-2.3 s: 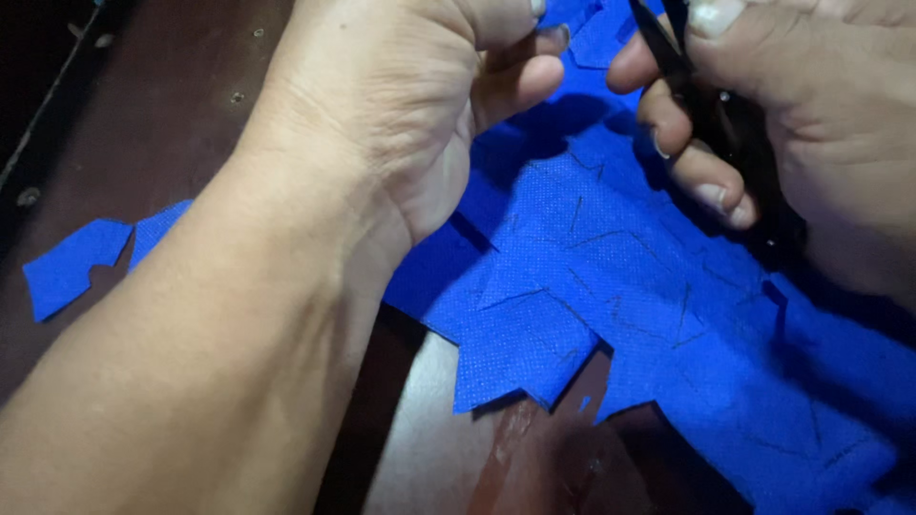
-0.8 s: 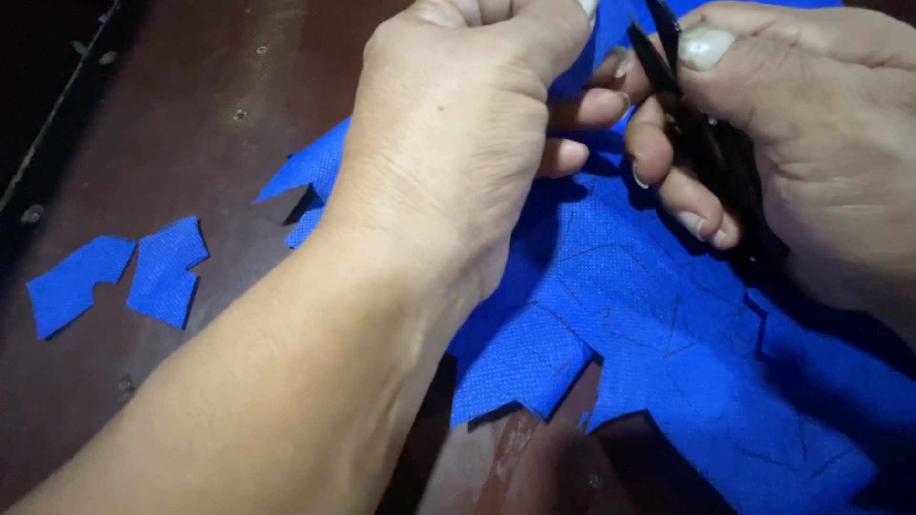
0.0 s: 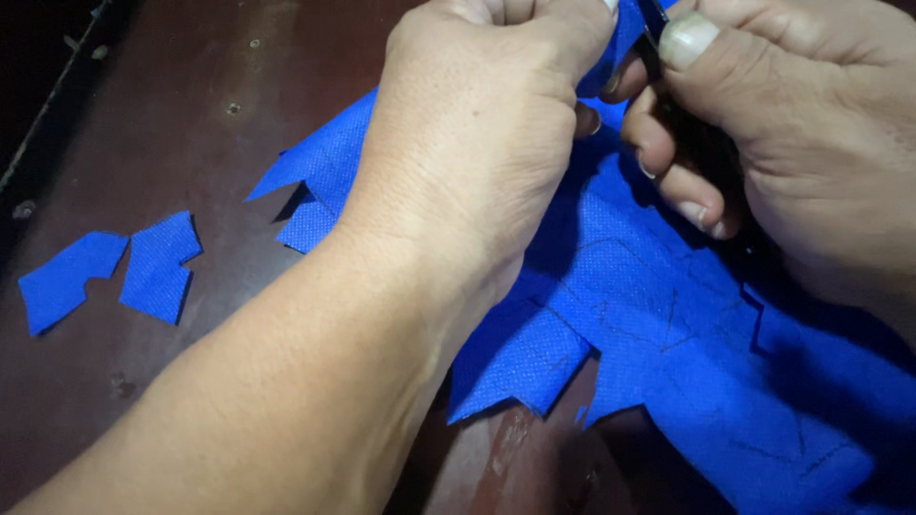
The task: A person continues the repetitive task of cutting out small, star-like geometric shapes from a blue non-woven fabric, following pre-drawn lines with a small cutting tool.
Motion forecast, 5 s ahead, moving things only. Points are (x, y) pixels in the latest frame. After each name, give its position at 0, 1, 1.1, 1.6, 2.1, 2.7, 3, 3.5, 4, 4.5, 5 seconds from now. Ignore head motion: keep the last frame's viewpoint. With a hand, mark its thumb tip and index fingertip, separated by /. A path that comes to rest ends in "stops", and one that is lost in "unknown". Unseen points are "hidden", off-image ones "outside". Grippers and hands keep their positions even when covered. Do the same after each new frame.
black thread snips: (704, 146) (702, 146) (702, 147) (705, 144) (706, 142) (712, 143) (721, 141) (771, 137) (767, 156) (726, 130) (734, 115)
small notched blue fabric cutout: (618, 40) (614, 62) (614, 60) (626, 66) (633, 68) (637, 77) (638, 77) (629, 77) (635, 50) (577, 41) outside
left hand: (617, 20)/(600, 73) (622, 4)/(613, 50) (601, 24)/(580, 50) (629, 32)/(618, 80) (627, 24)/(593, 72) (629, 48)/(613, 72) (626, 43)/(579, 72) (594, 118)/(564, 101) (661, 60)/(643, 100) (559, 27)/(533, 34) (566, 4)/outside
right hand: (666, 16)/(625, 84) (667, 20)/(630, 89) (666, 19)/(631, 84) (669, 12)/(651, 130) (671, 9)/(651, 101) (669, 4)/(664, 115) (657, 10)/(661, 102) (679, 60)/(728, 96) (693, 55)/(685, 86) (703, 7)/(632, 58) outside/(627, 47)

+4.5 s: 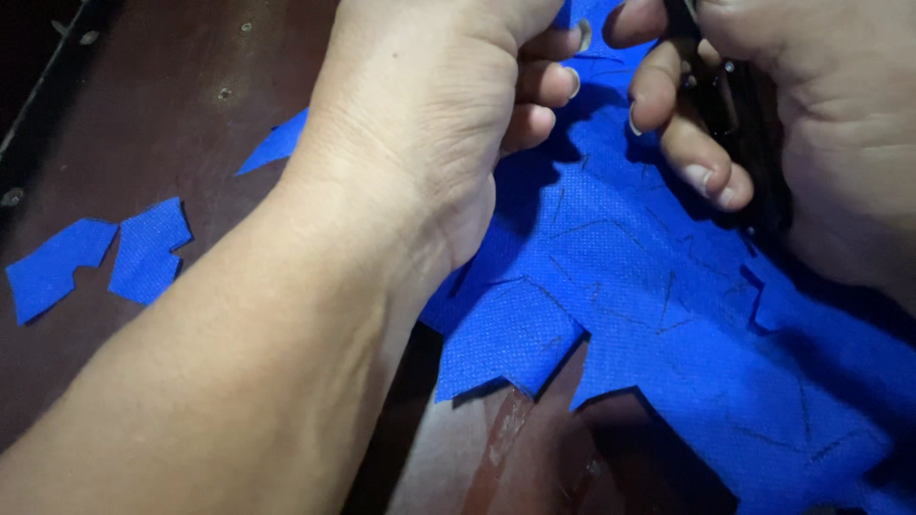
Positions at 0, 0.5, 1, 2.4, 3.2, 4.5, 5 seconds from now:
black thread snips: (730, 107) (739, 91) (731, 102) (721, 107) (725, 103) stops
small notched blue fabric cutout: (575, 14) outside outside outside outside outside outside
left hand: outside/(529, 6) outside outside outside outside outside/(635, 10) outside/(635, 18)
right hand: outside/(633, 35) outside/(627, 21) outside/(639, 21) outside/(618, 52) outside/(655, 77) outside/(679, 77) outside/(682, 66)

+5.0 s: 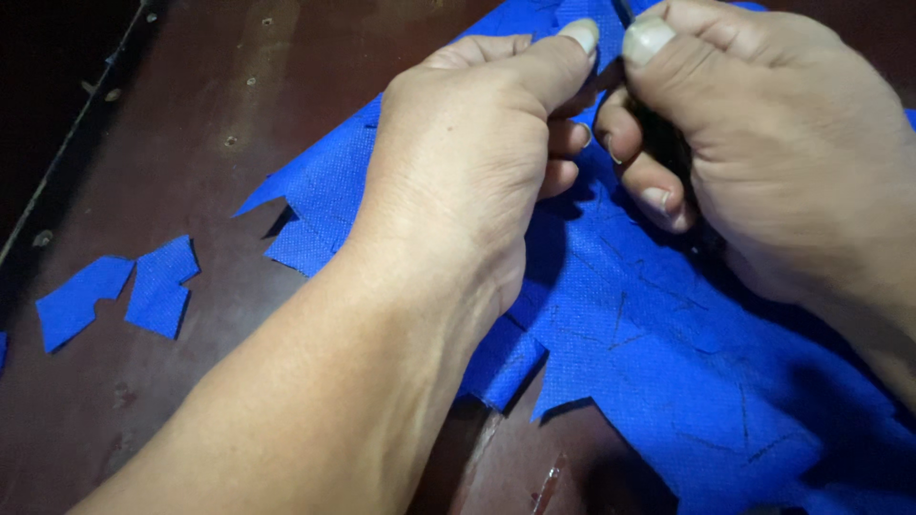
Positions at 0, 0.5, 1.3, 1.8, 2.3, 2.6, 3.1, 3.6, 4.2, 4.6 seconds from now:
black thread snips: (663, 140) (665, 139) (665, 142) (664, 140) (666, 138) (668, 138) (670, 136) (690, 114) (684, 117) (653, 143)
small notched blue fabric cutout: (593, 29) (590, 23) (592, 24) (594, 25) (598, 25) (597, 24) (596, 24) (543, 36) (420, 7) (71, 250)
left hand: (596, 27)/(570, 79) (610, 28)/(584, 88) (593, 25)/(566, 79) (601, 29)/(578, 84) (605, 32)/(573, 91) (596, 30)/(571, 78) (603, 32)/(566, 88) (536, 43)/(552, 54) (402, 15)/(439, 30) (60, 245)/(81, 238)
right hand: (626, 29)/(622, 113) (622, 21)/(629, 98) (621, 25)/(617, 127) (616, 26)/(622, 112) (633, 20)/(620, 98) (637, 20)/(622, 106) (624, 15)/(632, 112) (662, 9)/(615, 51) outside/(609, 50) (624, 27)/(575, 82)

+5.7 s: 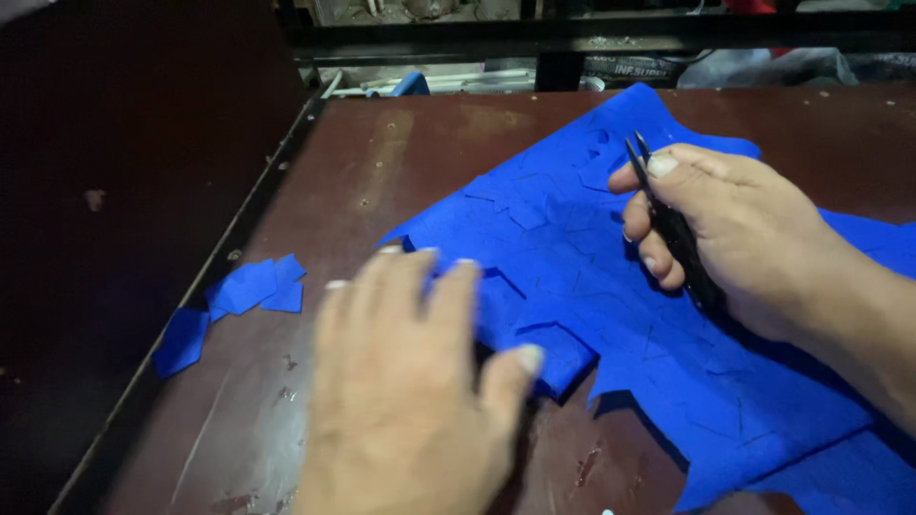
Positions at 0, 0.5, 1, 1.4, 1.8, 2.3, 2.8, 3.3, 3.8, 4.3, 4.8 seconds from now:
black thread snips: (671, 226) (800, 184) (854, 280) (825, 244) (834, 243) (832, 231) (831, 221) (822, 221) (830, 182) (884, 152) (837, 163)
large blue fabric sheet: (618, 279) (682, 294) (713, 277) (705, 259) (707, 261) (725, 250) (716, 237) (710, 222) (713, 211) (714, 193) (699, 180)
left hand: (533, 359)/(472, 275) (595, 373)/(549, 293) (583, 309)/(550, 257) (544, 225)/(533, 209) (561, 239)/(515, 262) (623, 190)/(598, 210) (633, 178)/(605, 196) (612, 182)/(578, 200) (656, 162)/(624, 204) (599, 163)/(592, 175) (547, 159)/(549, 170)
right hand: (651, 155)/(615, 187) (790, 111)/(735, 144) (791, 313)/(807, 246) (776, 282)/(785, 217) (779, 284)/(796, 213) (776, 265)/(793, 200) (782, 245)/(785, 185) (767, 233)/(782, 190) (783, 197)/(806, 158) (833, 167)/(842, 150) (790, 168)/(781, 157)

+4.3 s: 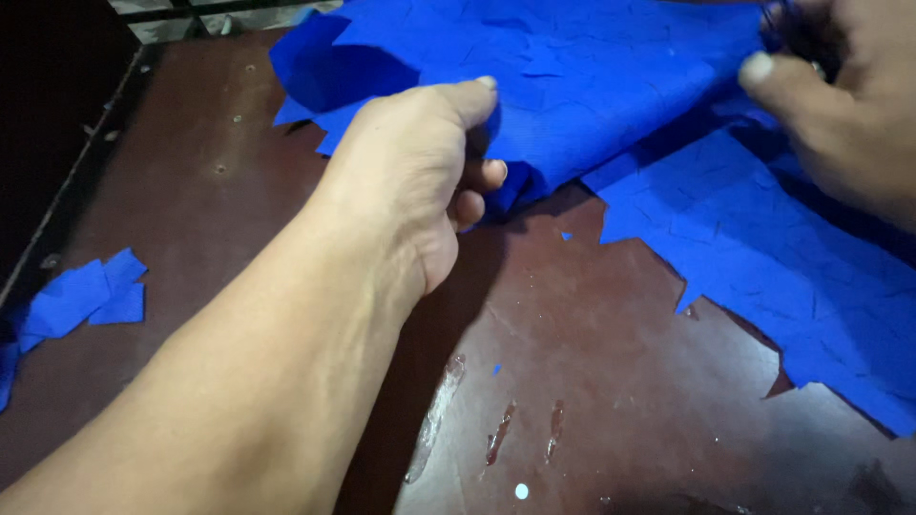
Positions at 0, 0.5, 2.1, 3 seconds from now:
black thread snips: (801, 36) (755, 52) hidden (698, 57)
large blue fabric sheet: (630, 107) (610, 91) (597, 83) (553, 51)
left hand: (488, 83)/(484, 101) (431, 87)/(433, 101) (312, 17)/(352, 70) (516, 69)/(540, 45)
right hand: (751, 61)/(759, 39) (706, 64)/(696, 53) (808, 28)/outside (610, 61)/(637, 67)

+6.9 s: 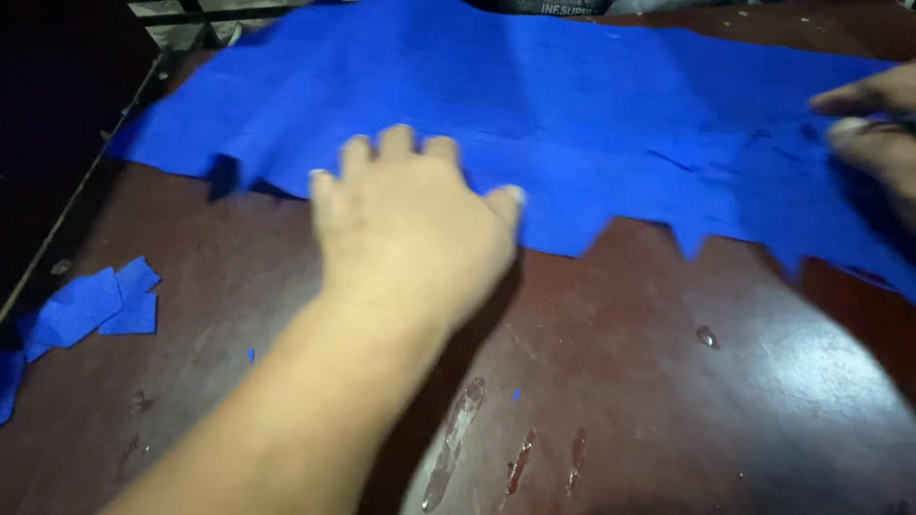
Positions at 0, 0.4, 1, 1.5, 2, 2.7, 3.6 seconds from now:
black thread snips: hidden (890, 145) (870, 153) (878, 67) (701, 128) hidden (765, 194)
large blue fabric sheet: (544, 129) (577, 130) (526, 110) (530, 99) (524, 103) (526, 93) (482, 103)
left hand: (515, 190)/(439, 166) (561, 179)/(552, 79) (611, 255)/(619, 190) (534, 186)/(462, 186) (430, 155)/(441, 183) (519, 104)/(543, 129) (493, 136)/(501, 136)
right hand: (829, 133)/(806, 110) (875, 165)/(852, 131) (855, 161)/(828, 122) (849, 89)/(823, 38) (672, 148)/(664, 132) (811, 60)/(772, 79) (717, 133)/(681, 129)

